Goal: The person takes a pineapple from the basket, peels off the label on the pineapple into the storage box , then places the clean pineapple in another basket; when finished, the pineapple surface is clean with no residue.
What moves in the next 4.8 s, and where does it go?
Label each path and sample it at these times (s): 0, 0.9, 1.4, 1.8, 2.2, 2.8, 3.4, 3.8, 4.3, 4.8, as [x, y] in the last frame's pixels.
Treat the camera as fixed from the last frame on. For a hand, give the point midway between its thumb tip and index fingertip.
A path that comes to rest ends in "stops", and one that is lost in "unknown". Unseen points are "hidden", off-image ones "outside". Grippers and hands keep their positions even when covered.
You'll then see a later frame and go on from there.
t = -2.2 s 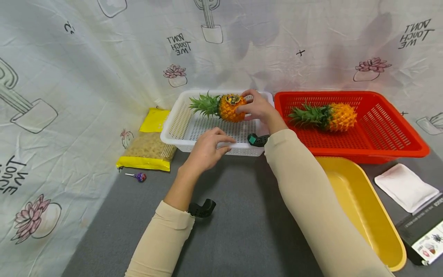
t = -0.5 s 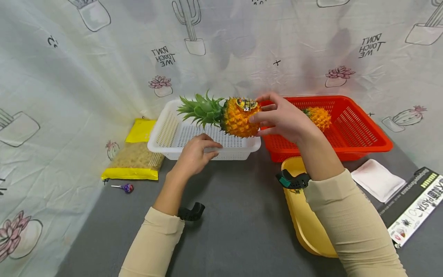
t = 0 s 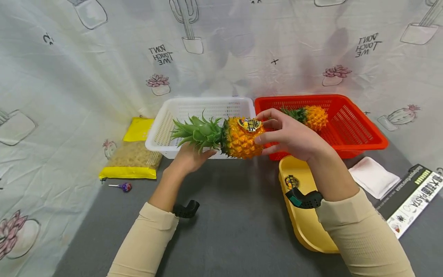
small orange pineapple with green crown: [235, 138] [244, 167] [239, 175] [237, 179] [237, 184] [237, 187] [239, 189] stops
round black and yellow label: [249, 125] [249, 125] [249, 125] [249, 125] [249, 125] [249, 125] [249, 125] [244, 184] stops
left hand: [210, 146] [206, 144] [204, 146] [220, 159] [230, 172] [233, 181] [235, 185] stops
right hand: [254, 130] [263, 160] [255, 168] [251, 172] [247, 177] [247, 180] [246, 183] [243, 179] stops

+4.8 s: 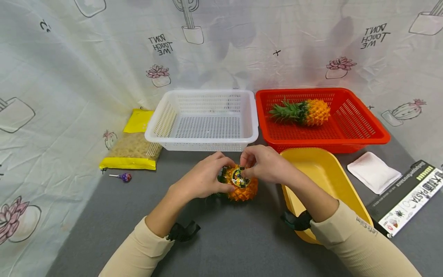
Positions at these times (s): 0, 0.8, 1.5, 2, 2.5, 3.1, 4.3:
round black and yellow label: [240, 178] [248, 172] [263, 171] [277, 172] [293, 174] [307, 174] [309, 179]
right hand: [241, 173] [246, 164] [263, 163] [278, 164] [294, 165] [308, 167] [313, 168]

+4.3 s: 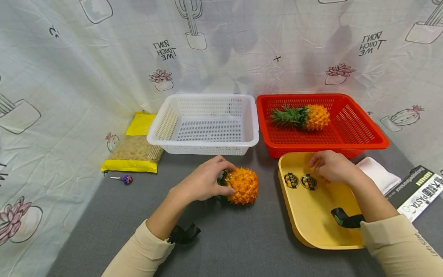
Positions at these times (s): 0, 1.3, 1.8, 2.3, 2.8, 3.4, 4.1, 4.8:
right hand: [313, 171] [277, 167] [260, 170] [248, 177] [241, 182] stops

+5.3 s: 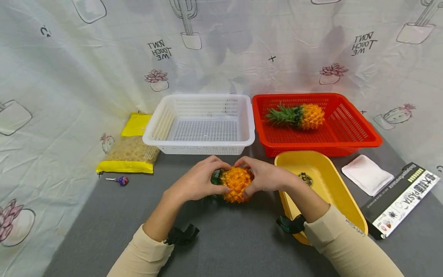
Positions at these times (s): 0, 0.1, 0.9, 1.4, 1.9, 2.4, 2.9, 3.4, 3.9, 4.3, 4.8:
small orange pineapple with green crown: [232, 184] [232, 184] [241, 183] [260, 178] [281, 159] [303, 125] [318, 115] [313, 121] [310, 130] stops
left hand: [229, 180] [229, 180] [216, 151] [212, 145] stops
right hand: [237, 182] [237, 182] [251, 181] [271, 176] [294, 154] [322, 124] [332, 110] [327, 117] [322, 128] stops

